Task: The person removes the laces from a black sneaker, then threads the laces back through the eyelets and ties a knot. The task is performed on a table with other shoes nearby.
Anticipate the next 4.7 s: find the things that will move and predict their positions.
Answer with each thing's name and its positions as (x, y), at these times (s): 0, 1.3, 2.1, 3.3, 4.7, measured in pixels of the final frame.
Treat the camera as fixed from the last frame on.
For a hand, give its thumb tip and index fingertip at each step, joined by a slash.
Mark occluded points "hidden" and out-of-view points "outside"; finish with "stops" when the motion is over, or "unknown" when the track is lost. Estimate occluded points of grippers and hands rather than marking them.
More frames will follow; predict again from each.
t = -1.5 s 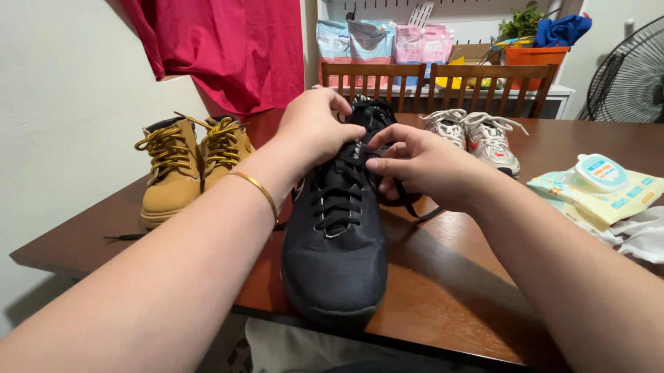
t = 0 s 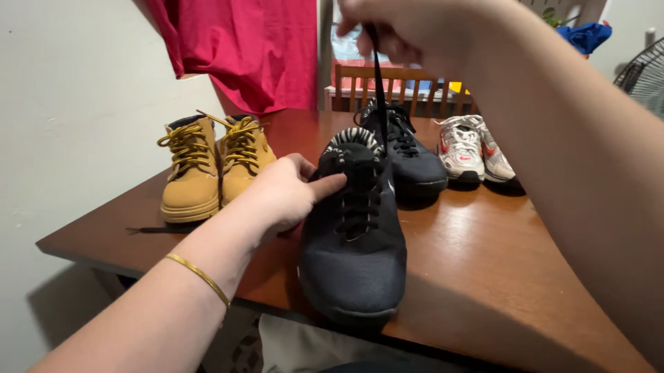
black shoelace: (373, 150) (364, 162) (362, 157) (354, 153) (366, 165)
left hand: (341, 181)/(315, 185) (369, 123)/(377, 99) (357, 130)/(370, 110) (342, 125)/(351, 123) (331, 162)/(312, 159)
right hand: (351, 11)/(364, 44) (372, 109)/(377, 118) (374, 120)/(368, 123) (364, 143)/(366, 137) (481, 105)/(485, 128)

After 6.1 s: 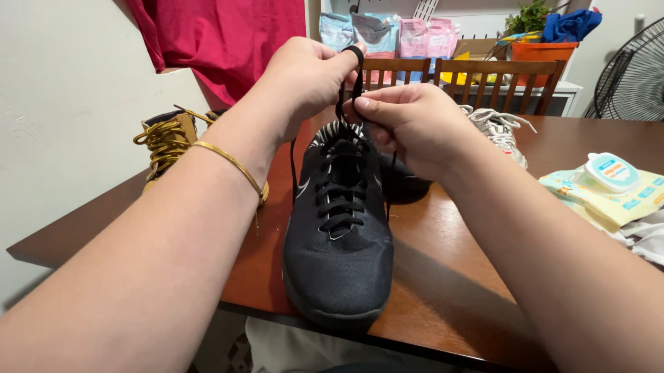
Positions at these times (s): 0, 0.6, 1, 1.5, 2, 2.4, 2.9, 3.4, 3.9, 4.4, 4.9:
black shoelace: (345, 140) (347, 137) (341, 145) (333, 143) (338, 148) (343, 162) (342, 159) (346, 154) (349, 143) stops
left hand: (361, 51)/(354, 85) (339, 96)/(322, 109) (314, 126)/(297, 139) (332, 30)/(347, 38) (350, 68)/(332, 81) (354, 126)/(344, 118) (340, 122)/(328, 99) (348, 131)/(345, 125) (346, 132)/(347, 131) (333, 125)/(334, 118) (330, 125)/(319, 119)
right hand: (360, 100)/(348, 110) (367, 98)/(361, 113) (352, 122)/(353, 138) (338, 140)/(336, 150) (343, 133)/(343, 143) (350, 136)/(346, 143) (350, 130)/(344, 141) (358, 128)/(354, 128) (366, 128)/(366, 114) (361, 130)/(355, 130) (364, 135)/(367, 130)

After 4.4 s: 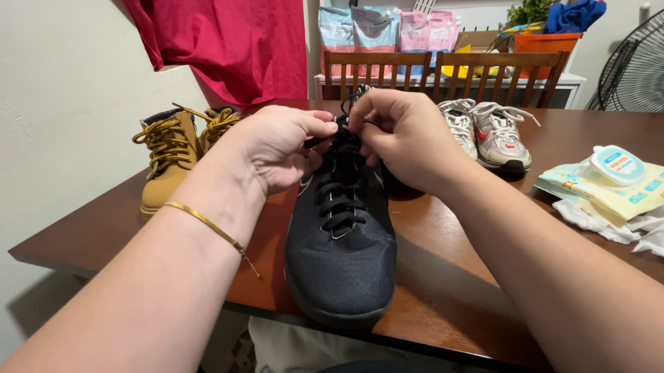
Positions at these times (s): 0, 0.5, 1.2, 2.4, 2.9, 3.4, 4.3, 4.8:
black sneaker: (340, 228) (340, 228) (340, 228) (328, 171) (324, 165) (326, 164) (323, 171) (323, 171)
black sneaker: (394, 174) (394, 174) (394, 174) (391, 152) (392, 155) (388, 157) (390, 163) (390, 163)
black shoelace: (342, 147) (345, 148) (343, 158) (321, 124) stops
left hand: (331, 125)/(332, 117) (329, 124)/(317, 119) (317, 144)/(308, 143) (331, 99)/(327, 102) (328, 103)/(324, 98) (335, 173)/(309, 148) (355, 155)/(344, 128) (359, 181)/(360, 146)
right hand: (359, 129)/(353, 129) (363, 135)/(366, 129) (398, 161)/(400, 162) (368, 168)/(404, 116) (366, 169)/(410, 140) (371, 172)/(403, 144) (379, 144)/(374, 126) (373, 175)/(367, 144)

